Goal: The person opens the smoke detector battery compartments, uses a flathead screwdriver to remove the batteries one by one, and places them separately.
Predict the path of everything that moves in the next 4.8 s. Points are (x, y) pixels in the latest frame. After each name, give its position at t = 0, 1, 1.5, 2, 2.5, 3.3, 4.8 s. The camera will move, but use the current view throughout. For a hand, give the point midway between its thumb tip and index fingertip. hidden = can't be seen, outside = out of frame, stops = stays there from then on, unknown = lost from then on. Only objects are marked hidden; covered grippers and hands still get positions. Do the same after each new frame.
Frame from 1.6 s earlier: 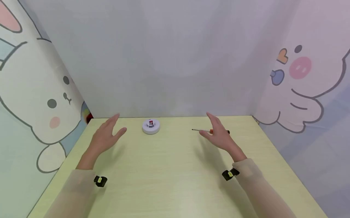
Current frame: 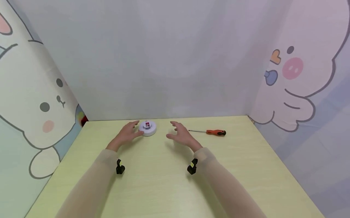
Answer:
round white smoke detector: (148, 128) (147, 128) (149, 130) (152, 133) (155, 135) (158, 136) (178, 158)
left hand: (139, 127) (143, 127) (145, 130) (148, 134) (150, 136) (153, 139) (173, 162)
right hand: (168, 129) (161, 131) (159, 132) (158, 134) (160, 135) (162, 138) (184, 162)

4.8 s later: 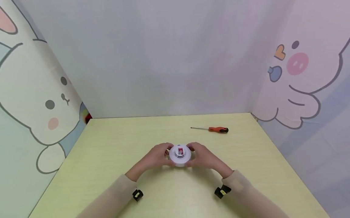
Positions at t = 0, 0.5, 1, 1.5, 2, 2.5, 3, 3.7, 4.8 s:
right hand: (185, 159) (186, 163) (186, 164) (190, 160) (191, 162) (191, 163) (190, 164) (189, 163) (189, 156)

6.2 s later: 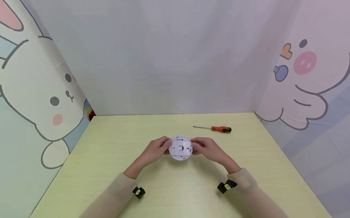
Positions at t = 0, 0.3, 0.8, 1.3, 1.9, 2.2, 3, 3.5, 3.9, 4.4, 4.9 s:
left hand: (172, 145) (171, 146) (171, 148) (171, 150) (170, 151) (170, 150) (171, 148) (174, 153) stops
right hand: (190, 145) (189, 146) (188, 149) (187, 150) (188, 150) (188, 149) (188, 148) (186, 150) (185, 151) stops

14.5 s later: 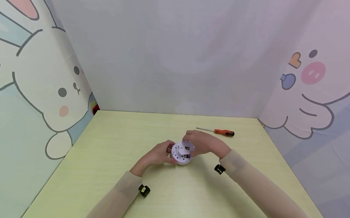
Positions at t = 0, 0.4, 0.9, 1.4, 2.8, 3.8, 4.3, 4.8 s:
white oval cover plate: (188, 148) (200, 143) (218, 144) (227, 148) (230, 150) stops
right hand: (187, 151) (201, 145) (220, 146) (230, 150) (232, 151) (226, 132) (224, 128) (222, 128)

